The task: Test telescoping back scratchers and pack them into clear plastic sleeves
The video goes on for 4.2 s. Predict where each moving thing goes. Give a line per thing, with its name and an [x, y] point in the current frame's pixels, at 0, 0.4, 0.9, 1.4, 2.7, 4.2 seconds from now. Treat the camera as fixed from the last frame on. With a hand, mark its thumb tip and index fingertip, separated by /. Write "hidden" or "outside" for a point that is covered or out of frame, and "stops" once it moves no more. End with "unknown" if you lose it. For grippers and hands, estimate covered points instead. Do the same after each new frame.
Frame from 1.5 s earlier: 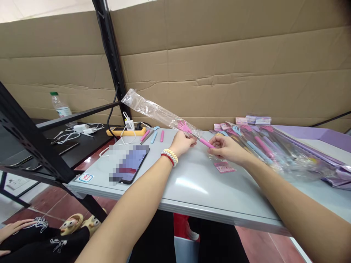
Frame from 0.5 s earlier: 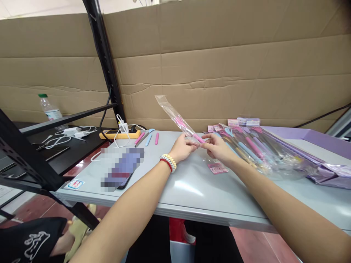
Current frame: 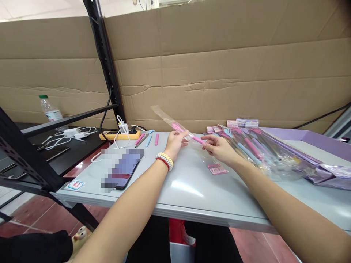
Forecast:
pink back scratcher: [189, 135] [188, 135] [191, 136] [189, 137] [183, 135] [173, 128]
clear plastic sleeve: [175, 126] [165, 123] [154, 121] [141, 119] [176, 129] [171, 127]
left hand: [188, 131]/[181, 133] [178, 123]/[175, 128] [164, 119]/[168, 127] [156, 118]/[158, 125] [188, 131]/[185, 132] [189, 130]/[183, 133]
right hand: [200, 144]/[200, 142] [202, 145]/[204, 140] [203, 143]/[204, 141] [204, 142]/[208, 148] [197, 147]/[199, 144] [198, 153]/[200, 148]

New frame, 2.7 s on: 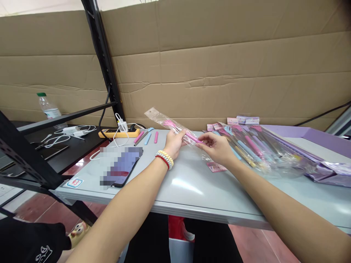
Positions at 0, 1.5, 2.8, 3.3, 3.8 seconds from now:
pink back scratcher: [182, 132] [171, 126] [180, 123] [200, 131] [200, 123]
clear plastic sleeve: [174, 127] [170, 124] [177, 120] [201, 126] [200, 120]
left hand: [187, 129]/[184, 130] [188, 128]/[182, 130] [190, 131]/[189, 133] [208, 140]/[206, 146] [202, 151]/[203, 137]
right hand: [196, 144]/[198, 141] [197, 151]/[199, 145] [196, 149]/[196, 151] [197, 149]/[199, 153] [200, 138]/[210, 143]

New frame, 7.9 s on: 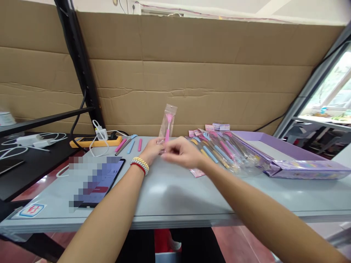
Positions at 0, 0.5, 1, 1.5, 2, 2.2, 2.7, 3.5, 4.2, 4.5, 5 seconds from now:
pink back scratcher: [171, 135] [174, 140] [177, 142] [176, 142] [182, 148] [179, 145] [176, 143] [175, 141] [175, 140] [175, 141] [180, 142]
clear plastic sleeve: [171, 132] [177, 136] [180, 138] [179, 139] [183, 146] [181, 144] [178, 142] [177, 140] [176, 139] [177, 139] [182, 141]
small pink label card: [188, 148] [186, 149] [190, 154] [198, 136] [203, 135] [205, 135] [206, 135] [202, 137] [201, 136] [201, 137] [205, 135]
right hand: [160, 159]/[168, 166] [189, 150]/[188, 150] [192, 158]/[191, 154] [198, 142]/[197, 141] [206, 137]/[208, 138] [209, 135]/[213, 135] [204, 137]/[210, 134] [200, 136]/[205, 137] [202, 139]/[201, 135] [202, 134]/[202, 136] [202, 134]/[206, 134]

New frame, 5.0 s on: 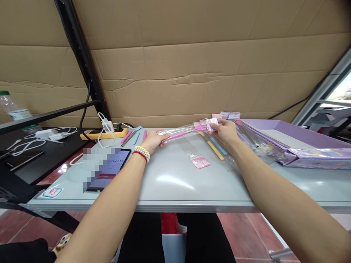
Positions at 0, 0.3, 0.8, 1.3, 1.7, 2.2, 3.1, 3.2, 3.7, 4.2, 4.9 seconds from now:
pink back scratcher: [184, 132] [186, 123] [195, 129] [187, 123] [184, 126] [177, 126] [181, 114] [194, 104] [237, 130] stops
clear plastic sleeve: [186, 131] [190, 120] [199, 123] [187, 119] [182, 120] [174, 123] [176, 110] [190, 98] [236, 128] [237, 128] [239, 128]
small pink label card: [212, 124] [214, 108] [217, 105] [193, 96] [182, 95] [165, 103] [159, 94] [178, 79] hidden hidden hidden
left hand: [172, 135]/[167, 133] [170, 129]/[165, 127] [186, 144]/[177, 146] [188, 146]/[185, 146] [187, 150]/[182, 147] [182, 144]/[181, 143] [180, 125]/[189, 134] [176, 125]/[182, 135] [178, 143]/[176, 147] [175, 145]/[175, 147] [157, 139]/[153, 138]
right hand: [209, 123]/[213, 123] [201, 119]/[201, 123] [189, 130]/[191, 135] [180, 149]/[181, 137] [182, 150]/[181, 136] [184, 147]/[188, 148] [196, 133]/[205, 136] [205, 127]/[215, 132] [239, 137]/[246, 143] [213, 122]/[218, 127] [186, 149]/[191, 141]

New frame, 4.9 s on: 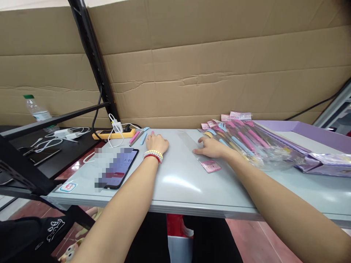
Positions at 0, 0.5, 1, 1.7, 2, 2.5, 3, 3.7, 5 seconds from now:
blue-headed metal back scratcher: [139, 136] [139, 136] [144, 133] [153, 132] [165, 123] [203, 130] [219, 127] [214, 129] [204, 132]
light blue handle grip: [144, 139] hidden hidden [152, 131] [163, 125] [193, 136] [184, 134] [183, 137] [187, 139]
left hand: [163, 140]/[159, 139] [159, 137]/[153, 137] [151, 134]/[145, 136] [153, 139]/[150, 138] [162, 132]/[161, 132] [190, 140]/[194, 138] [180, 138]/[179, 140] [183, 137]/[176, 145] [187, 139]/[178, 151]
right hand: [193, 151]/[198, 143] [190, 154]/[191, 147] [190, 154]/[191, 147] [190, 154]/[191, 147] [189, 147]/[190, 145] [198, 125]/[196, 133] [233, 116]/[225, 124] [229, 117]/[222, 127] [202, 124]/[197, 134]

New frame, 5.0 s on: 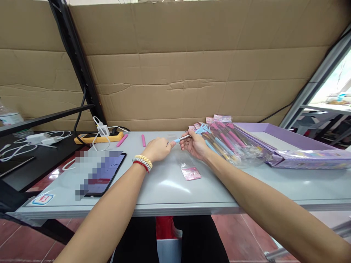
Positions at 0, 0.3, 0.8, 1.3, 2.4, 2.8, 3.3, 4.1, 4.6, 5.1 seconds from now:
blue-headed metal back scratcher: [190, 134] [191, 135] [191, 135] [190, 136] [189, 136] [173, 139] [168, 144] stops
light blue handle grip: [174, 142] [176, 143] [175, 144] [173, 145] [173, 144] [165, 143] [155, 153] stops
pink-handled stick: [122, 140] [122, 140] [122, 140] [122, 140] [122, 140] [122, 140] [123, 141] [168, 113] [238, 106] hidden
left hand: [175, 142]/[167, 153] [177, 143]/[170, 154] [178, 144]/[171, 153] [175, 147]/[171, 150] [175, 145]/[171, 149] [166, 142]/[163, 148] [145, 137]/[141, 139] [161, 127]/[159, 128] [187, 134]/[186, 131] [156, 145]/[156, 146]
right hand: [188, 127]/[184, 136] [187, 128]/[183, 137] [187, 128]/[184, 137] [186, 128]/[183, 141] [187, 130]/[192, 138] [190, 127]/[187, 136] [179, 139]/[181, 147] [177, 134]/[171, 140] [229, 109]/[229, 120] unknown

